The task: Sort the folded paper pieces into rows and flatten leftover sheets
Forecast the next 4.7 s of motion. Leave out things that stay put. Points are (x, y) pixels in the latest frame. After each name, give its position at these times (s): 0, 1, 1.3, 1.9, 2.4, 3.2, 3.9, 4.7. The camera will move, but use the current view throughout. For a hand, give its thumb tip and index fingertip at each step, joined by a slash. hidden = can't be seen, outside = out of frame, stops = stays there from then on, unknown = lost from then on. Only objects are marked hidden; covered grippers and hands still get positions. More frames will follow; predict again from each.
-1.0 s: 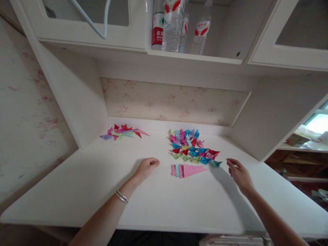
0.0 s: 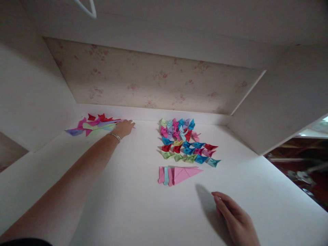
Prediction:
pink folded paper plane: (118, 122) (113, 171) (121, 179) (151, 208) (172, 194) (183, 183) (191, 178) (187, 176)
left hand: (130, 127)/(135, 126) (136, 153)/(136, 154) (129, 147)/(131, 146) (138, 168)/(136, 164) (153, 186)/(156, 182) (174, 180)/(176, 176) (183, 171)/(187, 171) (181, 172)/(182, 172)
right hand: (215, 199)/(210, 196) (215, 203)/(209, 196) (210, 201)/(205, 194) (164, 213)/(157, 195) (173, 207)/(173, 199) (157, 223)/(150, 224) (159, 229)/(151, 231) (156, 230)/(149, 230)

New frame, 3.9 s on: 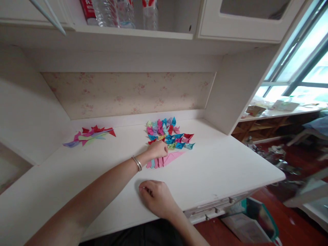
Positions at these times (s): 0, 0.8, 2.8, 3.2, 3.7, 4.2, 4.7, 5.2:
red folded paper plane: (110, 131) (110, 131) hidden (114, 138) (122, 149) (124, 160) stops
left hand: (164, 154)/(167, 154) (163, 156)/(164, 156) (108, 162)/(101, 169) (108, 161)/(101, 168) (105, 153)/(109, 165) (117, 159)/(118, 164) (116, 158)/(119, 162) (118, 161)/(121, 165)

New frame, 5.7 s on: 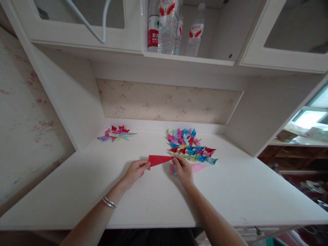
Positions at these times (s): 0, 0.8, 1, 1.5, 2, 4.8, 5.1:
red folded paper plane: (158, 160) (161, 160) (178, 151) (198, 167) (194, 169) stops
magenta origami boat: (118, 131) (118, 131) (118, 131) (118, 131) (118, 131) hidden (158, 126)
right hand: (175, 159)/(173, 157) (175, 160)/(177, 155) (193, 155)/(196, 151) (211, 160)/(211, 158) (203, 163)/(203, 161) (208, 160)/(209, 170) (206, 160)/(206, 170)

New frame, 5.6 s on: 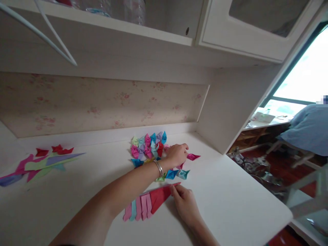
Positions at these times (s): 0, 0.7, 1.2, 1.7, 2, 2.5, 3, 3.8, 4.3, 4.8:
red origami boat: (66, 151) (66, 151) (66, 151) (66, 151) (66, 151) (63, 151) (67, 146) (186, 159) (191, 166) (189, 165)
left hand: (185, 152)/(188, 149) (189, 154)/(190, 151) (137, 175)/(141, 175) (78, 214)/(70, 222) (80, 219)/(61, 230) (84, 221)/(67, 227) (80, 219)/(62, 229) (80, 214)/(63, 228) (79, 220)/(60, 234) (76, 223)/(58, 237)
right hand: (171, 185)/(172, 199) (169, 184)/(171, 198) (167, 193)/(169, 203) (148, 187)/(155, 197) (70, 167)/(73, 172) (68, 154)/(70, 151) (70, 150)/(73, 151) (193, 159)/(191, 159) (200, 166)/(198, 167) (199, 164)/(196, 164)

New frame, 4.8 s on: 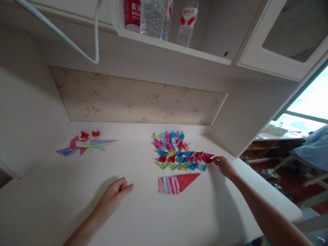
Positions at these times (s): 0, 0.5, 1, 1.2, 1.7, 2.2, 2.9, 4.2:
left hand: (134, 183)/(121, 191) (132, 184)/(121, 191) (132, 185)/(120, 193) (132, 184)/(121, 192) (127, 186)/(119, 191) (126, 181)/(120, 187) stops
right hand: (216, 160)/(213, 160) (201, 160)/(198, 160) (199, 157)/(195, 157) (199, 157)/(195, 155) (126, 188)/(123, 190) (124, 195)/(126, 178) (125, 195)/(124, 184) (125, 195)/(124, 186)

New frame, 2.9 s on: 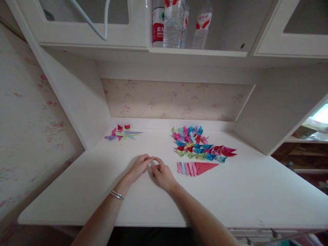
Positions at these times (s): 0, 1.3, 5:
red origami boat: (120, 128) (120, 128) (235, 162)
left hand: (154, 158)/(150, 162) (154, 158)/(150, 163) (229, 160)/(227, 159)

